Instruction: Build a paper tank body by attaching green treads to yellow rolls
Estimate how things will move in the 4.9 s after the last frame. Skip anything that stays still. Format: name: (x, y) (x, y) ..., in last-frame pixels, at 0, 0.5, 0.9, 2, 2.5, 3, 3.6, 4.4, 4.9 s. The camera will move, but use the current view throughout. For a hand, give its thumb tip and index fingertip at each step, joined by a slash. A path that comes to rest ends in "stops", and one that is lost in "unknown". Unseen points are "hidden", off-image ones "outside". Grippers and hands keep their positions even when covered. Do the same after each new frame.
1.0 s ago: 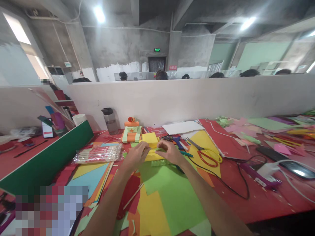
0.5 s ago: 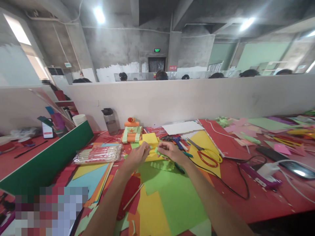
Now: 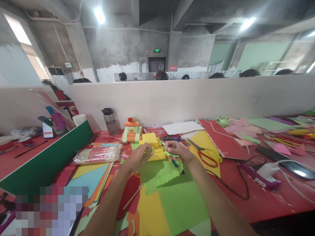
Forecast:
green pleated paper strip: (179, 163) (176, 172) (177, 172) (178, 173) (178, 173) (178, 173) (178, 173) (174, 176) (176, 175)
green pleated paper strip: (149, 151) (146, 153) (148, 154) (124, 160) (128, 162) stops
left hand: (153, 153)/(150, 152) (154, 154)/(153, 151) (155, 156)/(155, 152) (150, 151)/(151, 152) (157, 164)/(156, 159) (159, 159)/(158, 152) (158, 154)/(160, 150) (154, 149)/(155, 148) (154, 149)/(155, 149)
right hand: (166, 149)/(166, 150) (158, 151)/(158, 149) (158, 151)/(159, 149) (157, 156)/(157, 154) (159, 152)/(160, 151) (158, 155)/(159, 152) (158, 152)/(161, 148) (156, 150)/(157, 147) (157, 149)/(157, 145)

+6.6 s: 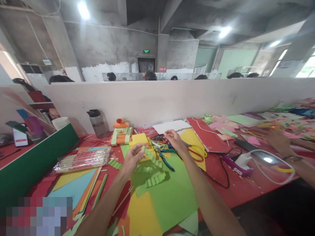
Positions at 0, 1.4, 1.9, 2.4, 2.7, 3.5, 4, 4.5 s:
green pleated paper strip: (160, 168) (153, 175) (150, 176) (153, 171) (152, 171) (146, 173) stops
blue hot glue gun: (166, 140) (167, 128) (185, 121) (176, 130) (171, 135) (164, 140) stops
left hand: (145, 150)/(146, 144) (147, 151)/(146, 151) (146, 151)/(147, 150) (144, 150)/(147, 146) (143, 149)/(147, 144) stops
right hand: (165, 133)/(165, 134) (171, 133)/(171, 136) (182, 129)/(182, 131) (175, 132)/(171, 138) (168, 138)/(169, 144) (161, 144)/(161, 143) (161, 144)/(163, 145) (163, 144)/(162, 142)

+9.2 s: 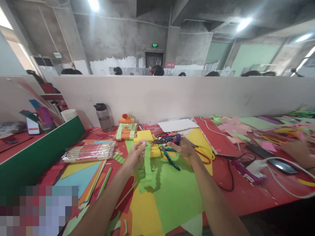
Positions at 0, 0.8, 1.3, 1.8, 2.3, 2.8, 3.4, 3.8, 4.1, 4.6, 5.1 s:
green pleated paper strip: (148, 172) (152, 171) (155, 170) (155, 169) (157, 167) (158, 167) (159, 166) (159, 165) (161, 163) (169, 165) (177, 165)
blue hot glue gun: (170, 139) (169, 140) (169, 140) (170, 139) (170, 138) (178, 128) (178, 137) stops
left hand: (146, 143)/(148, 142) (146, 143)/(147, 140) (147, 144)/(146, 140) (146, 144)/(146, 140) (146, 144)/(145, 140) (146, 144)/(145, 139) (147, 145)/(146, 138) (148, 145)/(145, 138) (149, 147)/(147, 139) (153, 150)/(149, 141) (154, 165)/(155, 158)
right hand: (167, 142)/(168, 142) (166, 143)/(167, 144) (165, 144)/(167, 144) (166, 143)/(169, 142) (167, 141)/(169, 144) (175, 136)/(176, 139) (178, 143)/(182, 142) (177, 139)/(182, 137) (158, 146)/(154, 142) (157, 150)/(154, 148) (165, 149)/(164, 148)

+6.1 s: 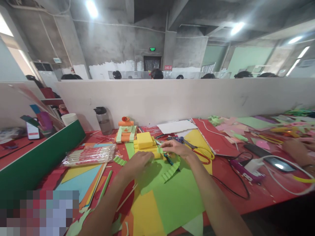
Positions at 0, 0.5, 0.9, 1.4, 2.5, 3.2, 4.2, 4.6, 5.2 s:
green pleated paper strip: (176, 165) (175, 165) (175, 166) (172, 167) (173, 168) (173, 170) (172, 173) stops
green pleated paper strip: (121, 162) (138, 164) (139, 165) (141, 165) (143, 165) (147, 171) (150, 185) stops
left hand: (151, 164)/(155, 160) (153, 158)/(155, 150) (153, 157)/(156, 152) (152, 157)/(155, 153) (152, 155)/(158, 151) (154, 158)/(156, 159) (155, 158)/(157, 160) (153, 158)/(155, 160) (155, 161)/(157, 163)
right hand: (162, 150)/(160, 148) (158, 151)/(156, 151) (157, 152)/(155, 151) (157, 152)/(156, 152) (157, 156)/(156, 155) (158, 157)/(156, 152) stops

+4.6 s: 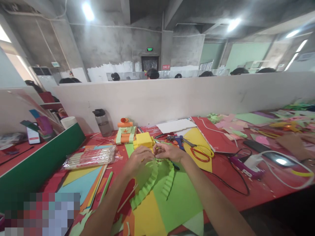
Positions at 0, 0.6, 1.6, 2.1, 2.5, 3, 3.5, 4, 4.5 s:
green pleated paper strip: (171, 172) (172, 172) (175, 164) (174, 168) (173, 170) (173, 170) (173, 170) (172, 171) (170, 171)
green pleated paper strip: (149, 187) (149, 185) (135, 163) (135, 166) (137, 171) stops
left hand: (152, 157)/(154, 159) (155, 160)/(157, 162) (147, 151)/(148, 142) (149, 151)/(150, 153) (153, 156)/(150, 159) (151, 156)/(149, 154) (153, 158)/(150, 157) stops
right hand: (156, 158)/(155, 152) (156, 159)/(154, 153) (161, 146)/(160, 141) (155, 153)/(155, 150) (153, 156)/(155, 157) (153, 158)/(155, 158) (153, 158)/(154, 158) (153, 157)/(154, 157) (153, 154)/(154, 157)

